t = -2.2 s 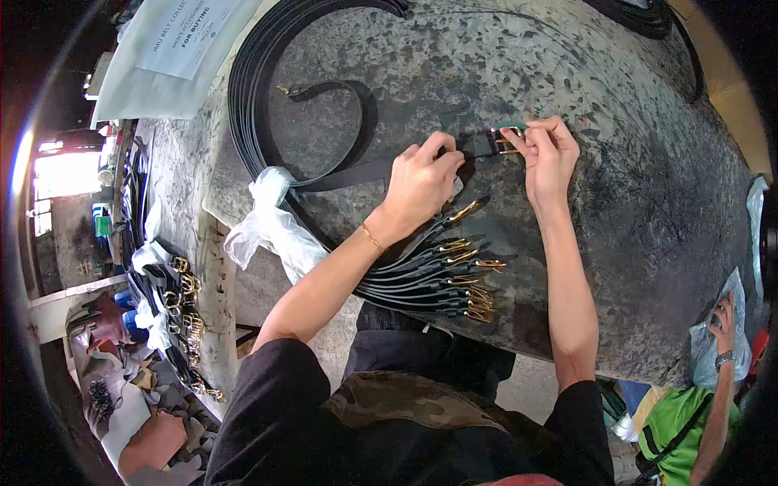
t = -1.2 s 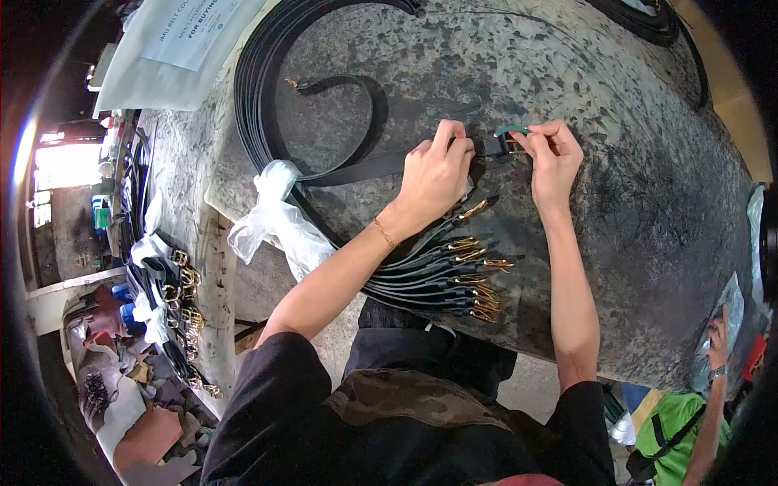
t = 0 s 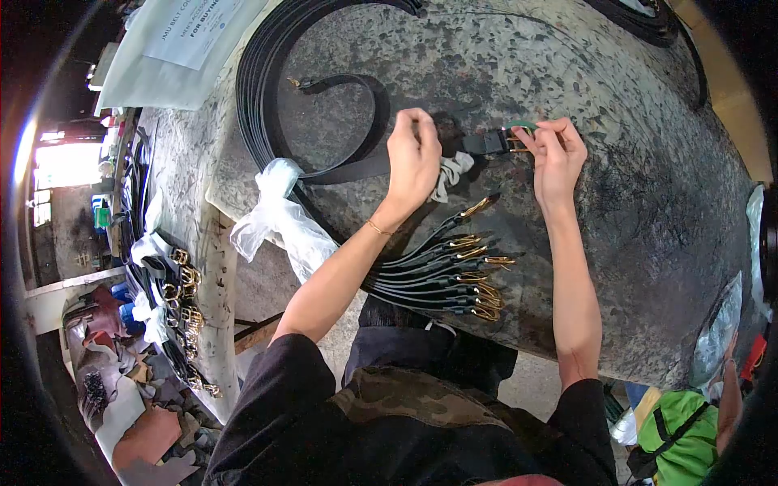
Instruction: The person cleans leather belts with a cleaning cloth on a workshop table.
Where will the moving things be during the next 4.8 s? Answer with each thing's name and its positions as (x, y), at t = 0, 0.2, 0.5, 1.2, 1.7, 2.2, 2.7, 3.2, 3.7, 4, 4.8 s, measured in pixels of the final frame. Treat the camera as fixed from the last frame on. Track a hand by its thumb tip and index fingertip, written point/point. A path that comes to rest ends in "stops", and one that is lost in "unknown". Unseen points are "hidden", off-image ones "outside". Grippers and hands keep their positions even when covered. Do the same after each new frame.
grey cleaning cloth: (451, 174) (474, 170) (478, 167) (483, 165) (480, 172) (486, 165) (488, 168) (489, 161) (483, 160) (481, 162) (468, 174)
curved green incense coil piece: (523, 124) (529, 121) (539, 121) (529, 137) (520, 140) (524, 135) (523, 135) (542, 122) (503, 120) (499, 125) (513, 113)
left hand: (429, 120)/(431, 123) (460, 133)/(454, 128) (462, 174)/(483, 155) (477, 170)/(488, 152) (472, 169)/(469, 164) (483, 152)/(483, 134) (486, 158)/(490, 130) (488, 141)/(492, 135) (469, 147)/(467, 137) (470, 151)/(470, 142) (463, 178)/(466, 165)
right hand: (539, 127)/(537, 131) (545, 125)/(543, 128) (551, 125)/(551, 127) (541, 135)/(543, 142) (532, 138)/(536, 144) (537, 136)/(542, 142) (534, 134)/(540, 142) (558, 127)/(557, 129) (514, 126)/(519, 127) (507, 131)/(515, 131) (528, 117)/(527, 117)

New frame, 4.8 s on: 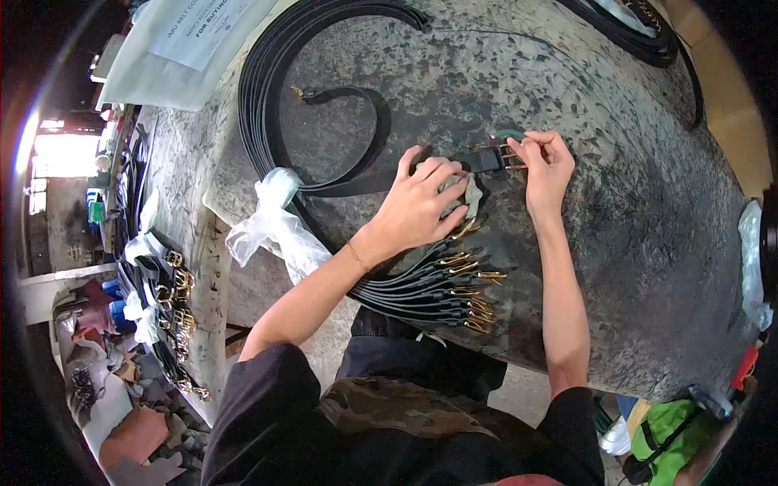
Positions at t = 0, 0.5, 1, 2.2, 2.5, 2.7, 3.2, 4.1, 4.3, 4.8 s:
grey cleaning cloth: (466, 193) (472, 187) (479, 152) (491, 167) (494, 172) (493, 173) (473, 186) (491, 169) (509, 178) (429, 115)
curved green incense coil piece: (512, 134) (530, 128) (538, 127) (558, 132) stops
black leather belt with gold buckle: (374, 182) (374, 183) (369, 182) (383, 180) (381, 182) (379, 181) (378, 180) (362, 193) (363, 210) (351, 207)
left hand: (461, 196)/(464, 184) (471, 207)/(473, 170) (474, 174)/(478, 156) (499, 179)/(506, 170) (493, 183)/(488, 175) (488, 178)/(489, 171) (483, 186)/(503, 162) (480, 153)/(489, 150) (504, 163)/(507, 157) (478, 135)/(472, 134)
right hand: (526, 138)/(525, 139) (543, 135)/(542, 133) (548, 134)/(546, 132) (563, 134)/(560, 130) stops

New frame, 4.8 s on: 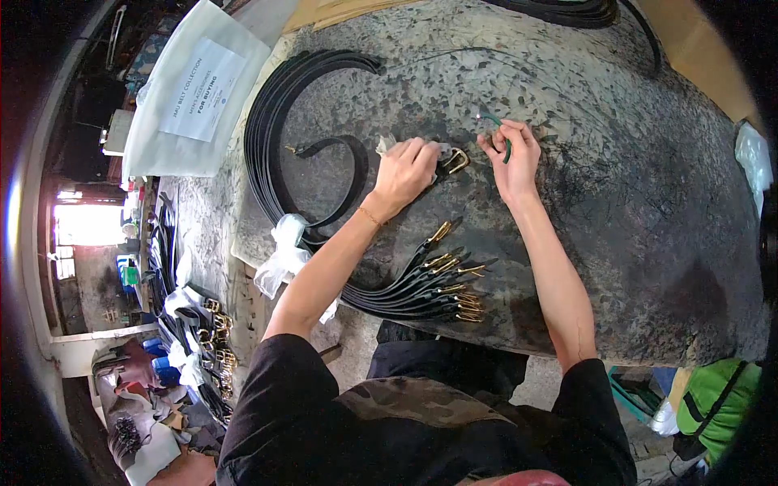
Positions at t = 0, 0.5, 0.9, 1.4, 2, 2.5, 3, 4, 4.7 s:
grey cleaning cloth: (388, 147) (411, 152) (418, 154) (419, 155) (426, 157) (419, 158) (420, 175) (380, 275) (342, 279)
curved green incense coil piece: (498, 123) (498, 123) (498, 123) (498, 122) (498, 124) (499, 121) (597, 253) (611, 365) (641, 357)
black leather belt with gold buckle: (342, 233) (345, 236) (350, 233) (343, 234) (348, 230) (341, 235) (348, 236) (402, 261) hidden
left hand: (433, 152)/(427, 153) (432, 181)/(435, 157) (432, 185)/(440, 169) (429, 189)/(443, 175) (438, 184)/(441, 170) (428, 179)/(433, 173) (417, 160)/(411, 166) (387, 269)/(390, 259) (353, 257)/(356, 248)
right hand: (503, 126)/(501, 125) (502, 125)/(500, 125) (502, 126)/(500, 124) (503, 125)/(499, 123) (505, 126)/(501, 124) (505, 125)/(503, 119) (592, 266)/(599, 251) (602, 376)/(610, 372) (633, 373)/(640, 365)

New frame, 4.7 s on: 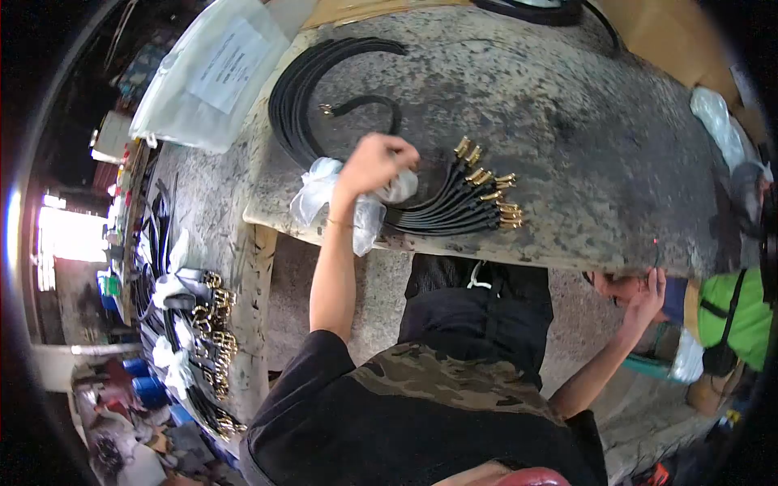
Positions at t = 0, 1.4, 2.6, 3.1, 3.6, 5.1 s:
grey cleaning cloth: (396, 185) (431, 114) (429, 112) (429, 112) (429, 110) (450, 109)
curved green incense coil piece: (656, 258) (505, 70) (492, 95) (493, 94) (497, 91) (502, 87)
black leather belt with gold buckle: (395, 117) (403, 156) (403, 160) (403, 160) (403, 160) (418, 152)
left hand: (413, 156)/(411, 157) (481, 99)/(481, 97) (472, 103)/(471, 100) (472, 104)/(472, 101) (470, 99)/(469, 96) (492, 108)/(488, 105)
right hand: (655, 272)/(658, 267) (511, 72)/(507, 73) (501, 92)/(502, 92) (502, 90)/(503, 90) (506, 90)/(505, 91) (511, 84)/(507, 83)

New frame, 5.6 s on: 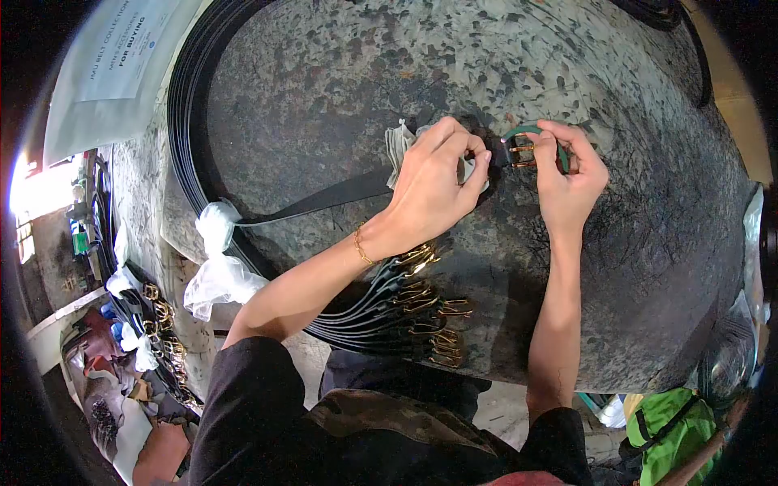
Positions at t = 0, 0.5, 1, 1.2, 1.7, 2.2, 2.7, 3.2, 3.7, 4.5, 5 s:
grey cleaning cloth: (401, 147) (400, 146) (386, 135) (383, 135) (383, 134) (470, 155) (424, 140) (420, 141) (419, 139) (463, 186) (504, 181)
curved green incense coil piece: (531, 129) (529, 129) (511, 138) (508, 141) (506, 144) (580, 128) (581, 124) (540, 131) (534, 140) (546, 126) (571, 117)
black leather belt with gold buckle: (345, 190) (345, 190) (320, 198) (319, 199) (317, 200) (333, 194) (345, 192) (350, 190) (354, 188) (337, 194) (351, 192)
left hand: (481, 156)/(474, 151) (480, 158)/(474, 155) (450, 165)/(449, 155) (451, 163)/(448, 155) (452, 161)/(447, 153) (461, 190)/(485, 165) (503, 185)/(504, 162) (489, 159)/(491, 151) (486, 158)/(486, 150) (477, 191)/(480, 165) (504, 191)/(522, 153)
right hand: (542, 134)/(542, 123) (539, 134)/(539, 124) (525, 137)/(517, 129) (519, 142)/(514, 132) (517, 145)/(512, 134) (593, 127)/(577, 110) (592, 125)/(578, 106) (558, 129)/(548, 124) (540, 140)/(538, 133) (566, 125)/(554, 118) (586, 124)/(575, 109)

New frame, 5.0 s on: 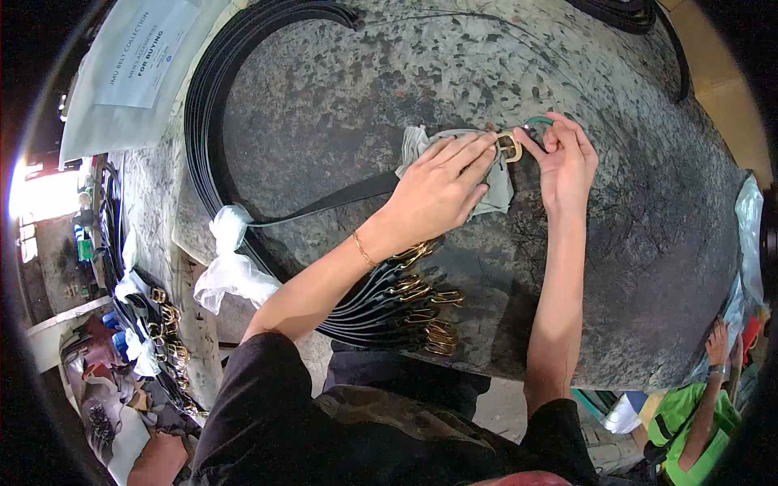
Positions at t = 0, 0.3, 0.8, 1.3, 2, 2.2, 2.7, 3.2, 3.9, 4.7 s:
grey cleaning cloth: (484, 179) (482, 178) (471, 171) (458, 200) (458, 185) (464, 214) (463, 203) (459, 205) (453, 206) (455, 200)
curved green incense coil piece: (542, 120) (547, 118) (534, 105) (533, 106) (539, 113) (534, 114) (609, 184) (600, 428) hidden hidden
black leather belt with gold buckle: (353, 193) (356, 190) (345, 194) (348, 194) (334, 200) (332, 199) (320, 209) (319, 209) (303, 217) (303, 217)
left hand: (485, 188)/(498, 154) (476, 182)/(488, 165) (471, 186)/(467, 162) (460, 214)/(440, 212) (449, 203)/(439, 186) (460, 200)/(456, 187) (467, 173)/(454, 165) (470, 178)/(460, 164) (458, 218)/(462, 167) (463, 203)/(465, 165)
right hand: (556, 125)/(545, 113) (561, 124)/(551, 111) (546, 114)/(535, 98) (543, 115)/(535, 98) (546, 117)/(537, 98) (542, 116)/(534, 95) (597, 214)/(597, 184) (584, 428)/(592, 432) (592, 442)/(605, 426) (604, 381)/(612, 373)

